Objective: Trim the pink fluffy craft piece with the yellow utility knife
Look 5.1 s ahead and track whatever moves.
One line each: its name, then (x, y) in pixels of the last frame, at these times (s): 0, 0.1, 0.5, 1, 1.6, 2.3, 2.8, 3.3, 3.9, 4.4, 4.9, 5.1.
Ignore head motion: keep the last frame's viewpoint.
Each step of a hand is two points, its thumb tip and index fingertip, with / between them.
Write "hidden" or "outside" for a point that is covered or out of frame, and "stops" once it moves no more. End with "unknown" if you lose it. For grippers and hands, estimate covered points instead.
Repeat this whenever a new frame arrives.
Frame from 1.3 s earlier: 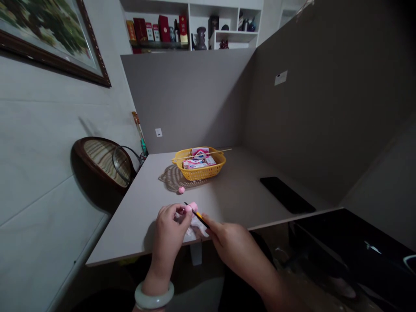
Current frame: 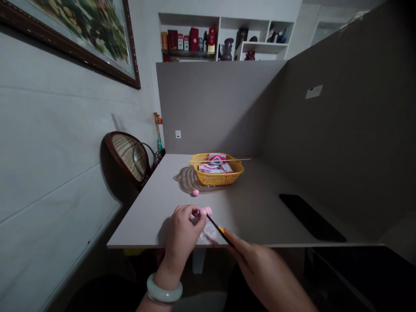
yellow and black utility knife: (221, 230) (223, 230) (222, 230) (217, 224) (219, 229) (212, 219) (217, 225) (223, 231) (213, 221) (214, 222) (220, 230) (216, 224)
right hand: (233, 245)/(218, 228) (234, 246)/(219, 229) (234, 247)/(217, 229) (233, 244)/(218, 224) (233, 246)/(218, 227) (226, 240)/(215, 220) (230, 243)/(216, 223) (238, 252)/(222, 232) (230, 242)/(216, 222) stops

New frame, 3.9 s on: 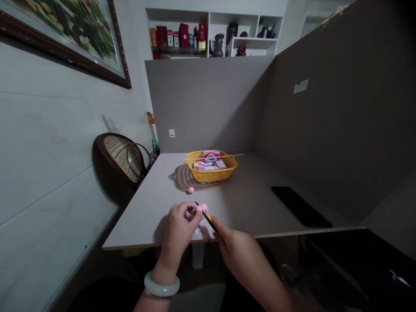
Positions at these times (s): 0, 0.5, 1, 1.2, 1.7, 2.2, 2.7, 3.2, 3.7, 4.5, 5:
yellow and black utility knife: (209, 218) (209, 219) (216, 227) (211, 221) (208, 216) (211, 222) (220, 230) (215, 226) (208, 215) (209, 217) (214, 225)
right hand: (225, 238)/(212, 219) (225, 238)/(211, 221) (229, 242)/(214, 224) (227, 239)/(213, 221) (225, 236)/(212, 218) (228, 239)/(212, 221) (231, 247)/(216, 228) (231, 245)/(216, 225) (224, 237)/(212, 218) (225, 237)/(210, 217) (228, 243)/(215, 224)

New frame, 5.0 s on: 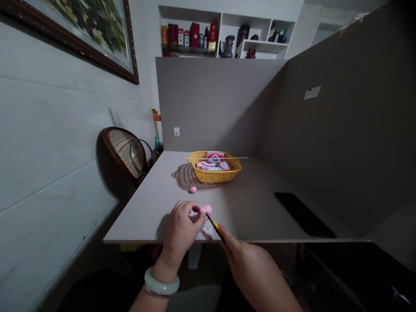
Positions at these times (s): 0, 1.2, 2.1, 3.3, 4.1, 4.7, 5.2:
yellow and black utility knife: (215, 225) (219, 229) (217, 228) (220, 227) (223, 230) (213, 222) (217, 222)
right hand: (229, 244)/(216, 224) (233, 251)/(219, 229) (232, 252)/(219, 229) (238, 250)/(220, 226) (239, 249)/(222, 227) (233, 248)/(216, 222) (234, 244)/(219, 223)

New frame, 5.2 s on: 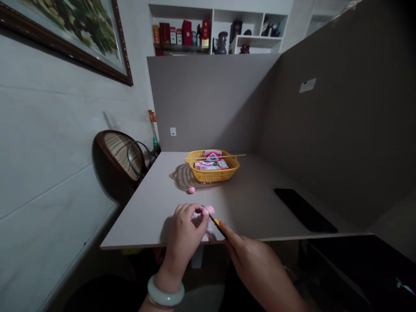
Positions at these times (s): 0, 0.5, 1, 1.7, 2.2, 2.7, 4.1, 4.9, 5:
right hand: (234, 244)/(218, 223) (234, 242)/(221, 226) (235, 245)/(221, 227) (232, 242)/(217, 221) (226, 237)/(214, 218) (235, 248)/(222, 228) (233, 247)/(218, 223) (232, 242)/(216, 217) (237, 250)/(219, 226)

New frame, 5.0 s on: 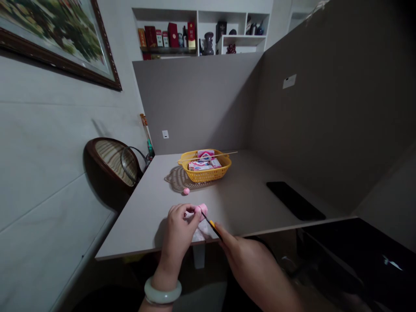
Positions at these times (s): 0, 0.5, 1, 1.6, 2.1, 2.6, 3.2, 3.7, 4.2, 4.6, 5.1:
right hand: (232, 246)/(214, 224) (234, 250)/(216, 227) (232, 245)/(216, 226) (222, 237)/(211, 220) (224, 241)/(213, 221) (224, 242)/(213, 221) (233, 241)/(213, 221) (226, 238)/(213, 217) (225, 236)/(212, 220) (226, 238)/(213, 219) (224, 239)/(212, 221)

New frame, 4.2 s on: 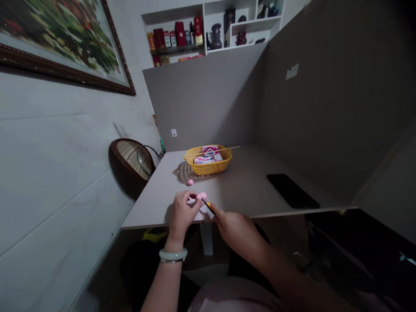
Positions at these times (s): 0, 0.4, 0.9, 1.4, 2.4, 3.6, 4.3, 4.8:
yellow and black utility knife: (209, 205) (209, 206) (208, 206) (207, 209) (211, 207) (213, 214) (209, 212) (210, 211)
right hand: (219, 217)/(210, 205) (220, 219)/(211, 205) (218, 220)/(209, 206) (217, 222)/(209, 209) (218, 228)/(214, 208) (224, 226)/(215, 214) (220, 225)/(210, 210) (221, 225)/(211, 211)

